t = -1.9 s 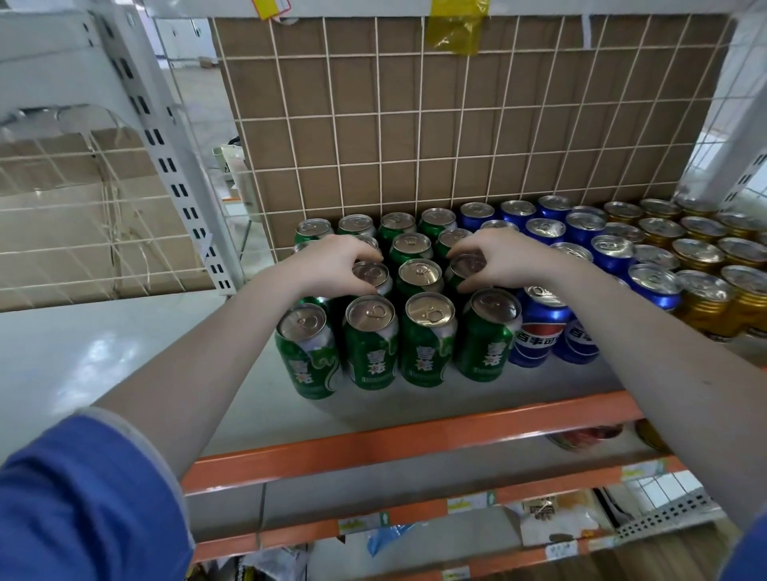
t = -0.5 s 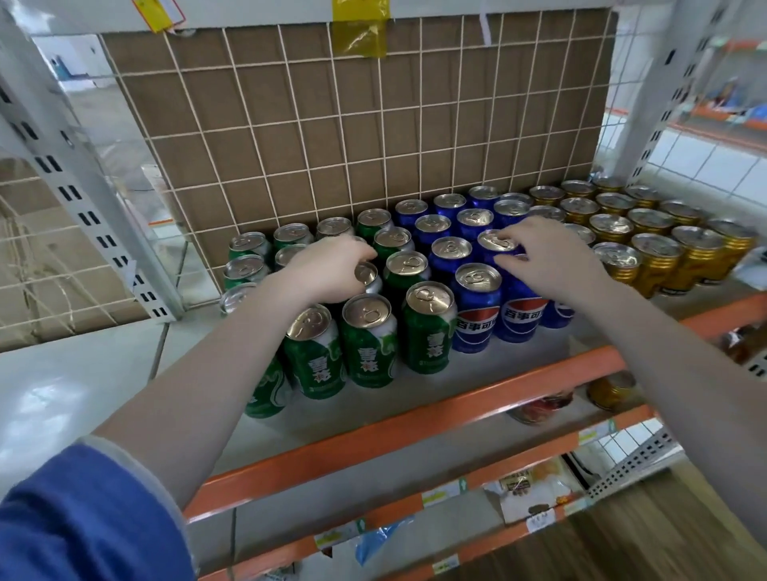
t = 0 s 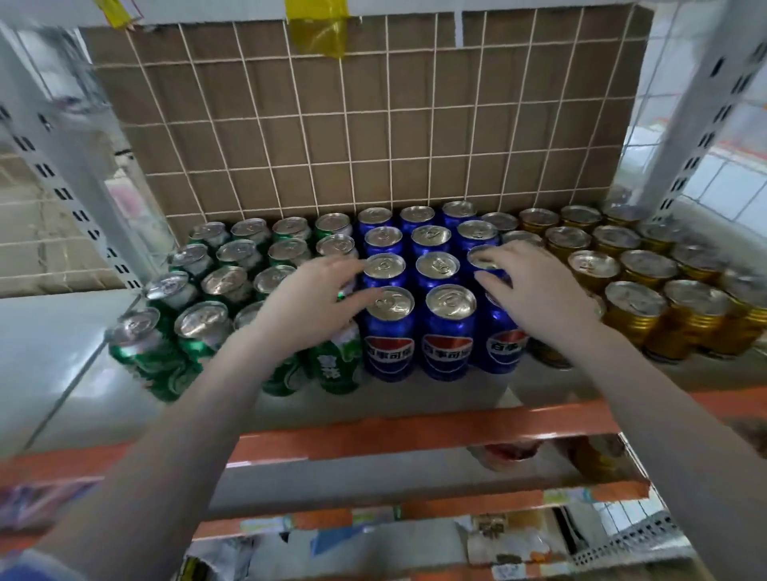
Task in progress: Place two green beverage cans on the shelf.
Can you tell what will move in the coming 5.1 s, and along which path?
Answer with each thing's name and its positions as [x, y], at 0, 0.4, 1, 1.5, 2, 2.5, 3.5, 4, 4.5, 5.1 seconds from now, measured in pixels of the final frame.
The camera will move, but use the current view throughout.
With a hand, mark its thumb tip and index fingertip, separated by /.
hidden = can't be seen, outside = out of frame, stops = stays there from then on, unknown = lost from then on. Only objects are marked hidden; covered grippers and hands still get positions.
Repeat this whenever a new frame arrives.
gold beverage can: [554, 340] [554, 340] [554, 340] [554, 340] [554, 340] [554, 340] [587, 330] [579, 332] [590, 329] [590, 329]
gold beverage can: [628, 316] [628, 316] [628, 316] [628, 316] [628, 316] [628, 316] [628, 316] [628, 316] [622, 325] [623, 336]
gold beverage can: [741, 317] [741, 317] [741, 317] [741, 317] [741, 317] [741, 317] [741, 317] [712, 321] [714, 320] [718, 318]
blue Pepsi can: [502, 334] [508, 326] [508, 325] [506, 324] [505, 326] [518, 326] stops
blue Pepsi can: [448, 332] [448, 332] [448, 332] [445, 332] [446, 333] [455, 337] [519, 326] stops
left hand: [382, 287]/[373, 252] [407, 324]/[403, 277] [419, 327]/[418, 268] [467, 327]/[457, 279] [468, 329]/[453, 284] [485, 334]/[476, 264] [606, 331]/[602, 282] [585, 330]/[571, 282] [660, 330]/[641, 275] [715, 330]/[687, 269]
right hand: [477, 267]/[476, 246] [502, 301]/[496, 275] [495, 313]/[488, 261] [503, 310]/[498, 258] [493, 308]/[496, 279] [555, 295]/[552, 262] [701, 329]/[701, 285] [709, 338]/[715, 278] [725, 321]/[733, 266] [727, 325]/[735, 266]

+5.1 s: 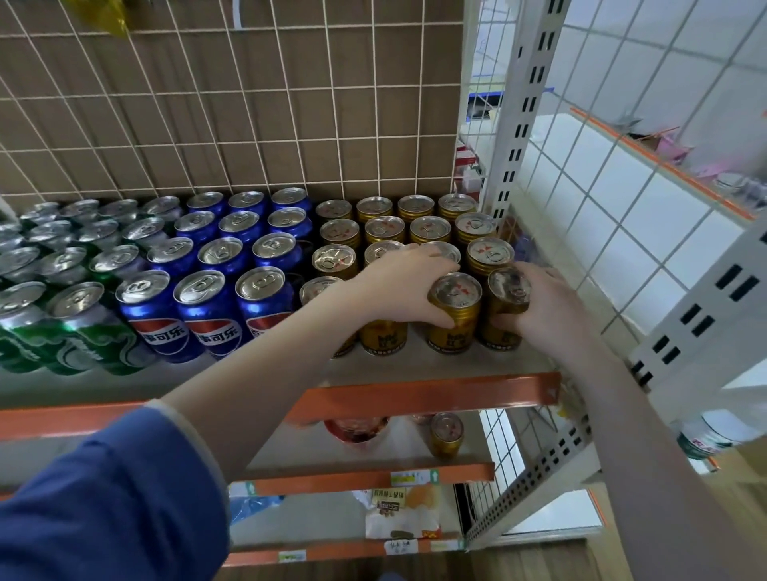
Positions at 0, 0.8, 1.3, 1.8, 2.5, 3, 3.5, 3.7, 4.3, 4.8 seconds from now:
gold beverage can: [453, 313] [435, 315] stops
gold beverage can: [506, 309] [489, 310] stops
left hand: [458, 321]/[460, 261] [453, 318]/[443, 273] [398, 304]/[413, 246] [387, 314]/[401, 269] [371, 273]/[389, 231] [378, 270]/[391, 239] [431, 244]/[432, 221] [446, 264]/[450, 237] [439, 259]/[440, 233] [431, 250]/[433, 226]
right hand: [487, 317]/[509, 258] [473, 314]/[495, 268] [474, 305]/[483, 291] [472, 300]/[488, 262] [468, 263]/[468, 234] [466, 264]/[469, 232] [471, 261]/[474, 233] [472, 260]/[477, 233] [453, 256]/[469, 233] [460, 236]/[471, 217]

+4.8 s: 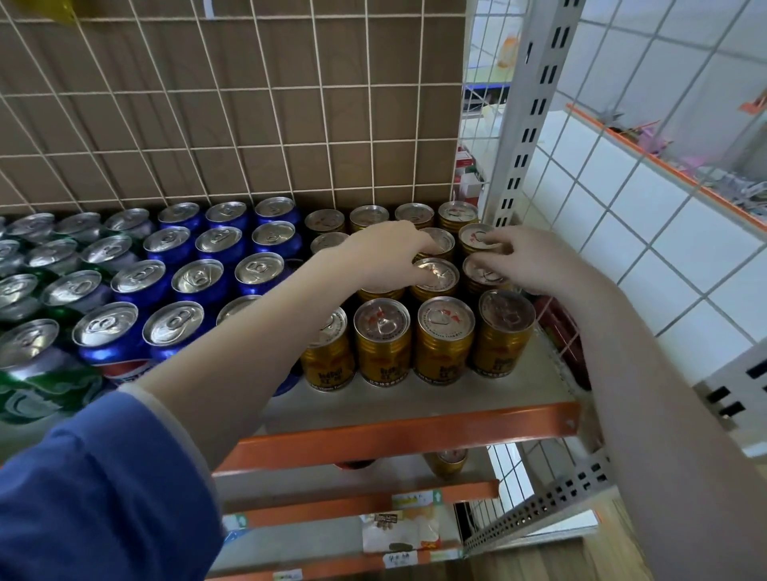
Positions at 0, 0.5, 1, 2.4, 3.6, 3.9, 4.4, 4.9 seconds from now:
left hand: [437, 270]/[437, 240] [413, 300]/[412, 283] [410, 301]/[410, 284] [346, 258]/[347, 225] [374, 255]/[406, 227] [363, 247]/[389, 223] [376, 232]/[393, 215] [366, 247]/[383, 227]
right hand: [469, 254]/[479, 231] [469, 314]/[495, 267] [485, 311]/[506, 273] [435, 256]/[422, 216] [438, 258]/[416, 226] [427, 256]/[409, 219] [454, 243]/[465, 212] [459, 251]/[468, 221]

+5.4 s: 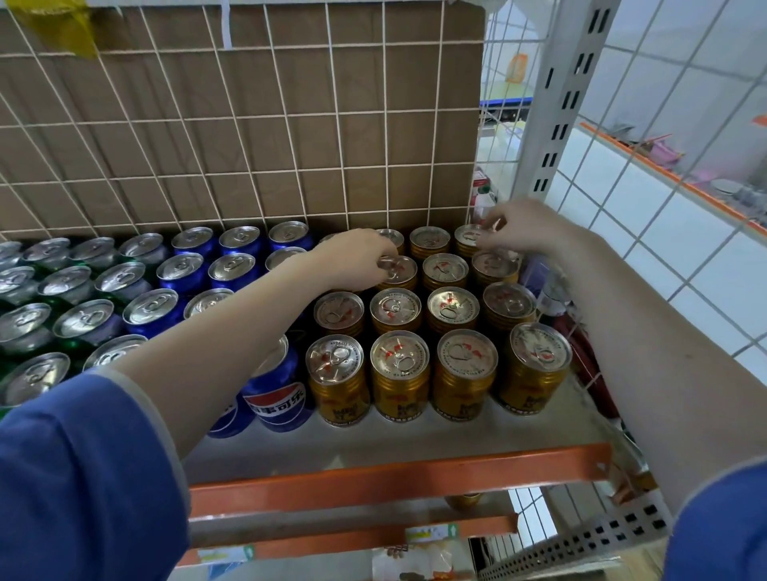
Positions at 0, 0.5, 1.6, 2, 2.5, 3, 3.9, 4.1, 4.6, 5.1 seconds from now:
gold beverage can: [339, 380] [339, 380] [339, 380] [339, 380] [339, 380] [339, 380] [344, 379] [344, 379] [346, 378] [356, 377]
gold beverage can: [400, 375] [400, 375] [400, 375] [400, 375] [403, 377] [403, 378] [400, 380] [400, 380] [411, 378] [418, 375]
gold beverage can: [464, 374] [464, 374] [464, 374] [464, 374] [464, 374] [464, 374] [480, 382] [474, 393] stops
gold beverage can: [533, 368] [533, 368] [533, 368] [533, 368] [535, 371] [546, 377] [532, 415] stops
left hand: [387, 266]/[395, 254] [391, 282]/[408, 251] [423, 324]/[425, 290] [424, 357]/[427, 313] [423, 380]/[417, 327] [422, 381]/[413, 329] [361, 387]/[372, 315] [353, 389]/[361, 325] [360, 383]/[338, 343] [369, 381]/[360, 331]
right hand: [472, 244]/[478, 226] [457, 240]/[478, 238] [491, 313]/[508, 285] [500, 302]/[520, 287] [521, 355]/[537, 308] [521, 353]/[538, 315] [465, 365]/[478, 343] [416, 379]/[411, 320] [394, 375]/[416, 349] [394, 376]/[425, 342]

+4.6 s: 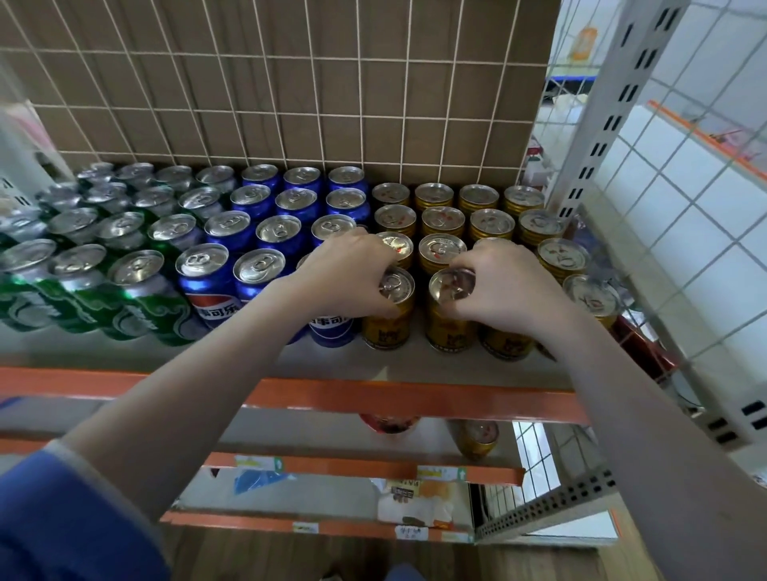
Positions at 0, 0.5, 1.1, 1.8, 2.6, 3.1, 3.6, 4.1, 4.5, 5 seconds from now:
left hand: [407, 306]/[388, 273] [414, 307]/[408, 266] [398, 307]/[400, 262] [405, 268]/[387, 232] [408, 252]/[386, 227] [398, 242]/[388, 221] [389, 257]/[391, 225] [393, 280]/[387, 266] [392, 280]/[390, 269] [390, 280]/[386, 275]
right hand: [438, 303]/[459, 284] [437, 304]/[467, 281] [428, 300]/[461, 285] [420, 258]/[436, 238] [451, 239]/[466, 241] [431, 309]/[443, 270] [425, 302]/[429, 275] [433, 296]/[437, 256] [488, 318]/[490, 273] [484, 311]/[477, 274]

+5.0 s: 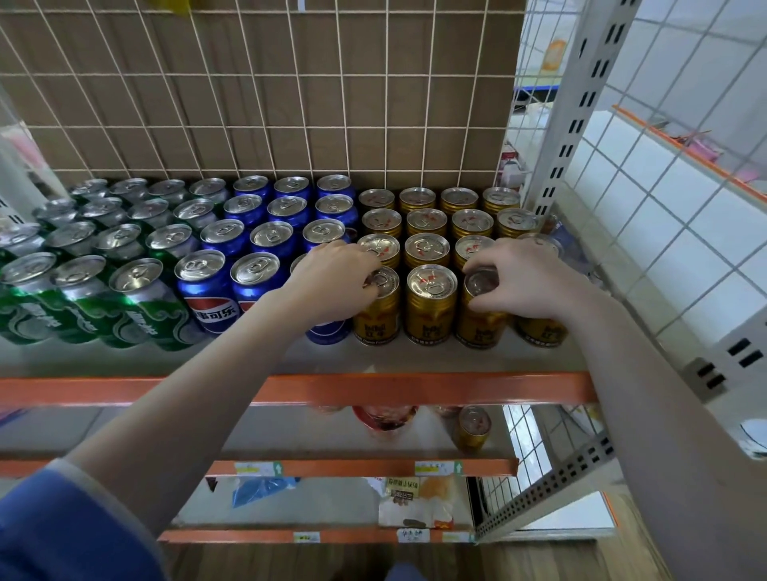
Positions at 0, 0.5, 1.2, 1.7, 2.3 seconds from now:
left hand: [379, 276]/[375, 272] [390, 273]/[393, 262] [397, 280]/[398, 269] [406, 278]/[410, 257] [407, 276]/[408, 256]
right hand: [467, 301]/[459, 268] [524, 294]/[532, 260] [520, 297]/[526, 258] [510, 250]/[530, 239] [504, 254]/[523, 241]

